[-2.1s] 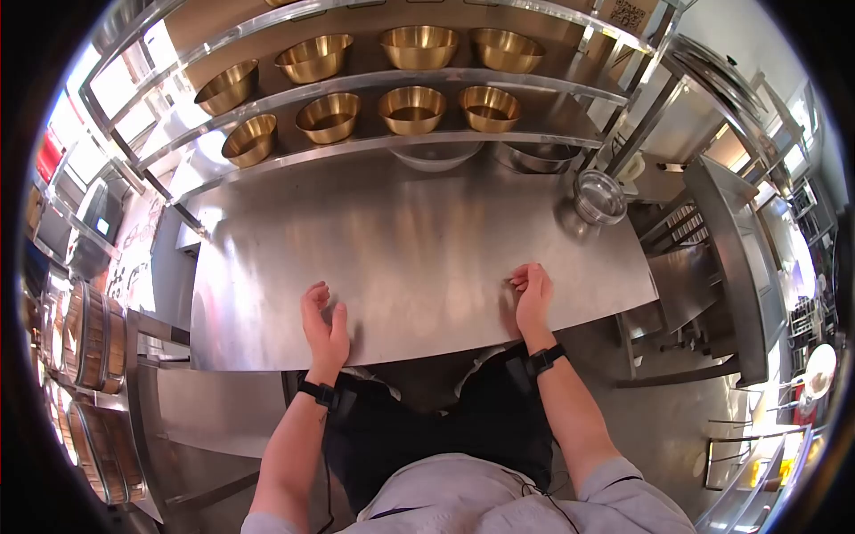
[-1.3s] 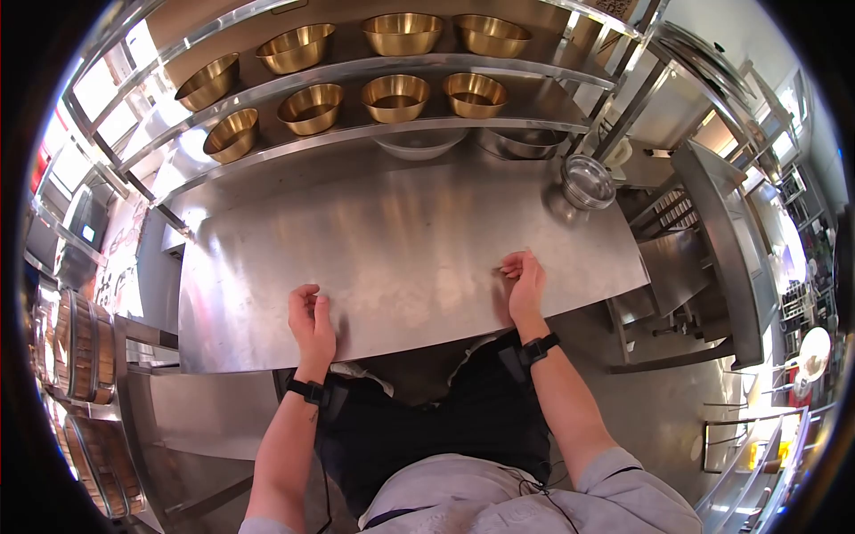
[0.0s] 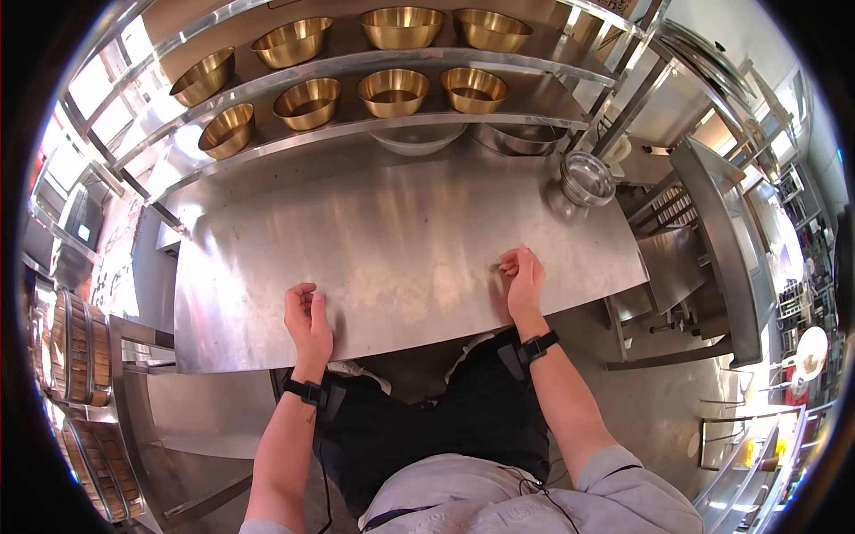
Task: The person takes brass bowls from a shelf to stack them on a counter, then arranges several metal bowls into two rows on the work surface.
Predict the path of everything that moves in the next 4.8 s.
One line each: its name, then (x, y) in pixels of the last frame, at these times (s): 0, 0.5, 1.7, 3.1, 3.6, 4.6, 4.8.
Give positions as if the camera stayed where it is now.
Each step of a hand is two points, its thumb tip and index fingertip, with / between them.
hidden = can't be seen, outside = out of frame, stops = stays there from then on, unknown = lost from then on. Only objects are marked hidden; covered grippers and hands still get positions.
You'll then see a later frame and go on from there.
brass bowl: (474, 91) (474, 91) (442, 231) hidden hidden hidden hidden
brass bowl: (393, 92) (393, 92) (393, 92) (429, 247) (429, 252) hidden hidden
brass bowl: (307, 103) (307, 103) (307, 103) (307, 103) (307, 103) (429, 245) (428, 251)
left hand: (317, 295)/(314, 288) (317, 294)/(313, 288) (325, 297)/(317, 288) (415, 288)/(406, 275) (381, 250)/(360, 214) (420, 290)/(405, 274) (420, 292)/(409, 269)
right hand: (524, 248)/(504, 261) (506, 251)/(503, 253) (457, 271)/(469, 250) (444, 297)/(485, 237) stops

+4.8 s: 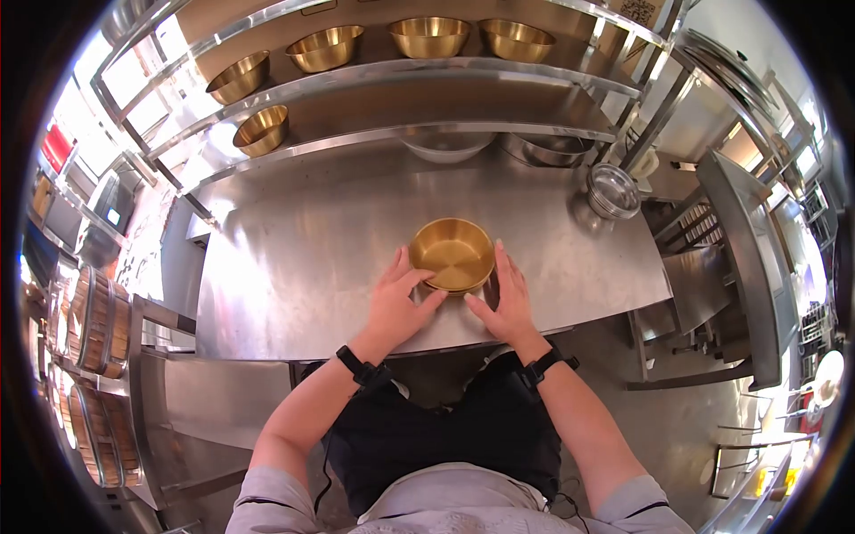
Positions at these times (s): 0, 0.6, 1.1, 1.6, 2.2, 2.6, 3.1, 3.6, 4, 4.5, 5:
brass bowl: (261, 131) (261, 127) (421, 219) (453, 251) (448, 257) (448, 257) (448, 257) (448, 257) hidden hidden hidden
brass bowl: (517, 40) (517, 40) (517, 40) (517, 40) (517, 40) (517, 40) (518, 32) (455, 228) (464, 258) stops
brass bowl: (429, 36) (429, 36) (429, 36) (429, 36) (429, 36) (429, 36) (429, 36) (429, 36) (429, 36) (429, 31) (454, 228)
left hand: (441, 295)/(431, 271) (276, 148)/(254, 140) (408, 267)/(396, 254) (443, 294)/(430, 266) (446, 300)/(416, 248) (396, 299)/(364, 258) (394, 297)/(363, 260) (389, 294)/(362, 258) (395, 212)/(372, 164) (439, 52)/(413, 41) (447, 273)/(428, 254)
right hand: (468, 298)/(502, 244) (468, 296)/(505, 243) (470, 296)/(505, 244) (474, 289)/(503, 244) (475, 286)/(504, 243) (506, 188)/(538, 148) (508, 50)/(537, 51) (478, 278)/(493, 252) (475, 289)/(502, 238) (488, 281)/(514, 241) (487, 284)/(510, 244)

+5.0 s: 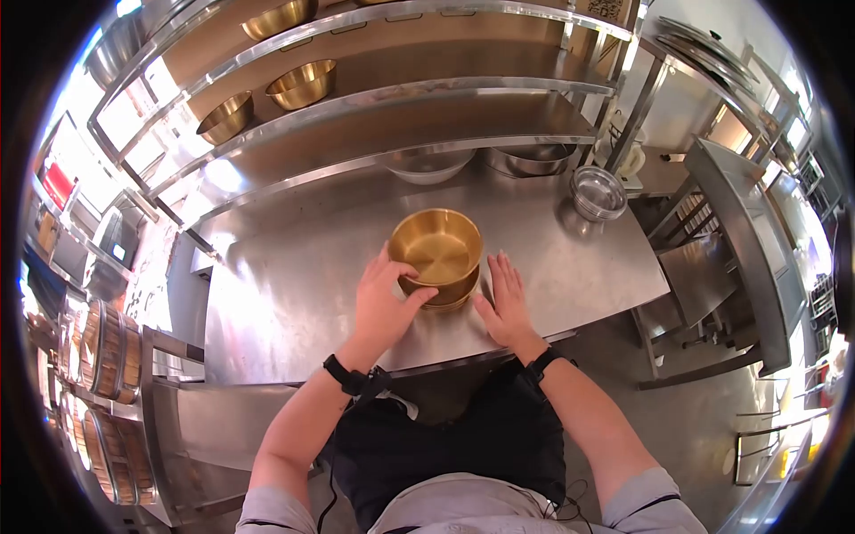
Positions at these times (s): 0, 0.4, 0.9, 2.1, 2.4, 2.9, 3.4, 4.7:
brass bowl: (434, 247) (436, 269) (436, 269) hidden hidden hidden hidden hidden
brass bowl: (302, 84) (302, 84) (301, 84) (437, 265) (437, 265) hidden hidden hidden
brass bowl: (226, 117) (226, 117) (226, 117) (226, 117) (225, 114) (420, 237) (436, 263) (436, 264)
left hand: (430, 291)/(410, 274) (431, 314)/(411, 270) (316, 95)/(287, 84) (276, 169)/(234, 149) (234, 122)/(216, 127) (409, 283)/(395, 271) (430, 305)/(409, 269) (415, 313)/(369, 261)

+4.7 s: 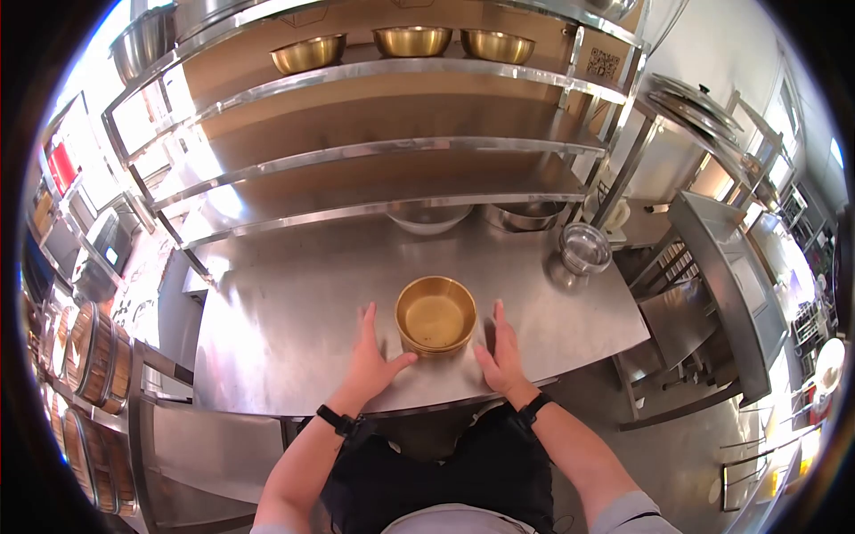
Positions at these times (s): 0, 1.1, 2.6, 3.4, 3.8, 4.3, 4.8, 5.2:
brass bowl: (497, 45) (490, 130) (442, 324) stops
brass bowl: (412, 41) (412, 41) (429, 272) (436, 309) (436, 309) (436, 309) hidden hidden
brass bowl: (309, 53) (309, 53) (309, 53) (309, 53) (310, 51) (375, 149) (437, 307) (435, 308)
left hand: (415, 357)/(372, 306) (369, 354)/(345, 327) (415, 314)/(403, 301) (426, 351)/(400, 302) (315, 63)/(274, 43) (361, 197)/(337, 188) (428, 347)/(413, 327) (426, 336)/(383, 295)
right hand: (473, 347)/(497, 303) (504, 174)/(529, 163) (448, 364)/(485, 309) (449, 366)/(484, 309) (450, 361)/(489, 308) (449, 361)/(484, 308) (450, 362)/(488, 308) (458, 356)/(485, 307)

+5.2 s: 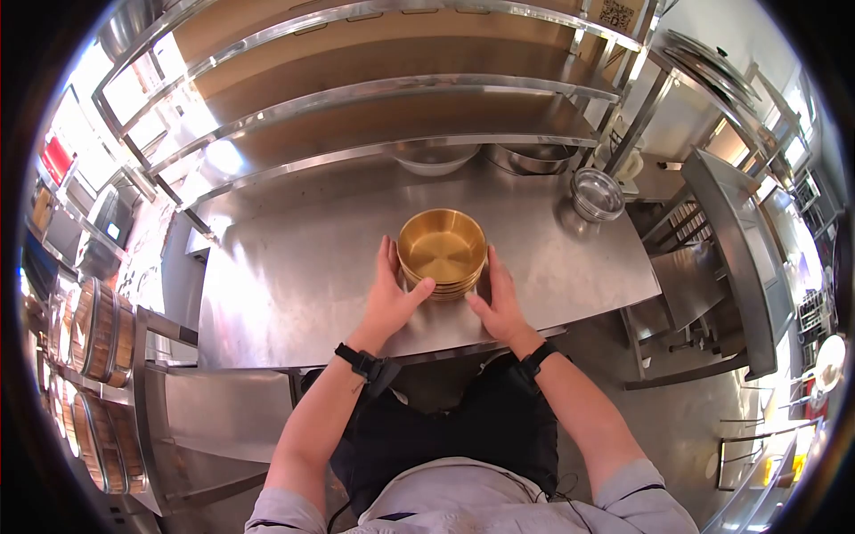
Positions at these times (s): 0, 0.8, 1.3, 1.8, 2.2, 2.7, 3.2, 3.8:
brass bowl: (449, 265) (449, 265) (449, 265) (449, 265) (449, 265) (449, 265) (434, 298) (358, 132)
brass bowl: hidden hidden hidden (431, 292) (432, 286) (505, 121) (504, 107) (506, 106)
brass bowl: (441, 247) (432, 291) (428, 284) (282, 155) (273, 139) stops
left hand: (431, 277)/(386, 235) (426, 339)/(382, 276) (421, 330)/(403, 304) (292, 177)/(275, 178) (287, 150)/(270, 147) (413, 336)/(406, 302) (415, 339)/(398, 318) (364, 157)/(343, 153)
right hand: (465, 298)/(494, 248) (449, 333)/(479, 271) (436, 322)/(455, 265) (448, 338)/(463, 311) (446, 332)/(459, 316) (502, 148)/(516, 146) (496, 133)/(515, 112) (451, 346)/(459, 316)

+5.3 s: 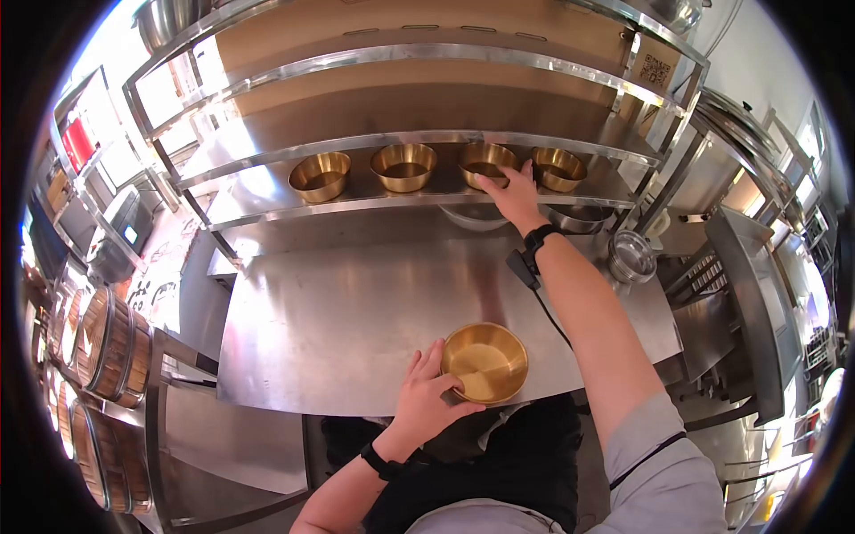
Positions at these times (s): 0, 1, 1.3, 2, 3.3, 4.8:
brass bowl: hidden hidden hidden hidden (482, 366) (579, 119)
brass bowl: hidden hidden hidden (480, 365) (502, 204) (487, 102)
brass bowl: hidden (483, 362) (491, 351) (395, 104) stops
brass bowl: (484, 363) (313, 115) stops
left hand: (480, 406)/(459, 386) (327, 122)/(301, 125) (326, 127)/(283, 110) (475, 412)/(458, 395) (505, 257)/(470, 241) (470, 414)/(459, 399)
right hand: (480, 178)/(499, 171) (498, 407)/(516, 382) (509, 386)/(525, 369) (381, 110)/(406, 105) (492, 413)/(500, 384) (571, 129)/(589, 130)

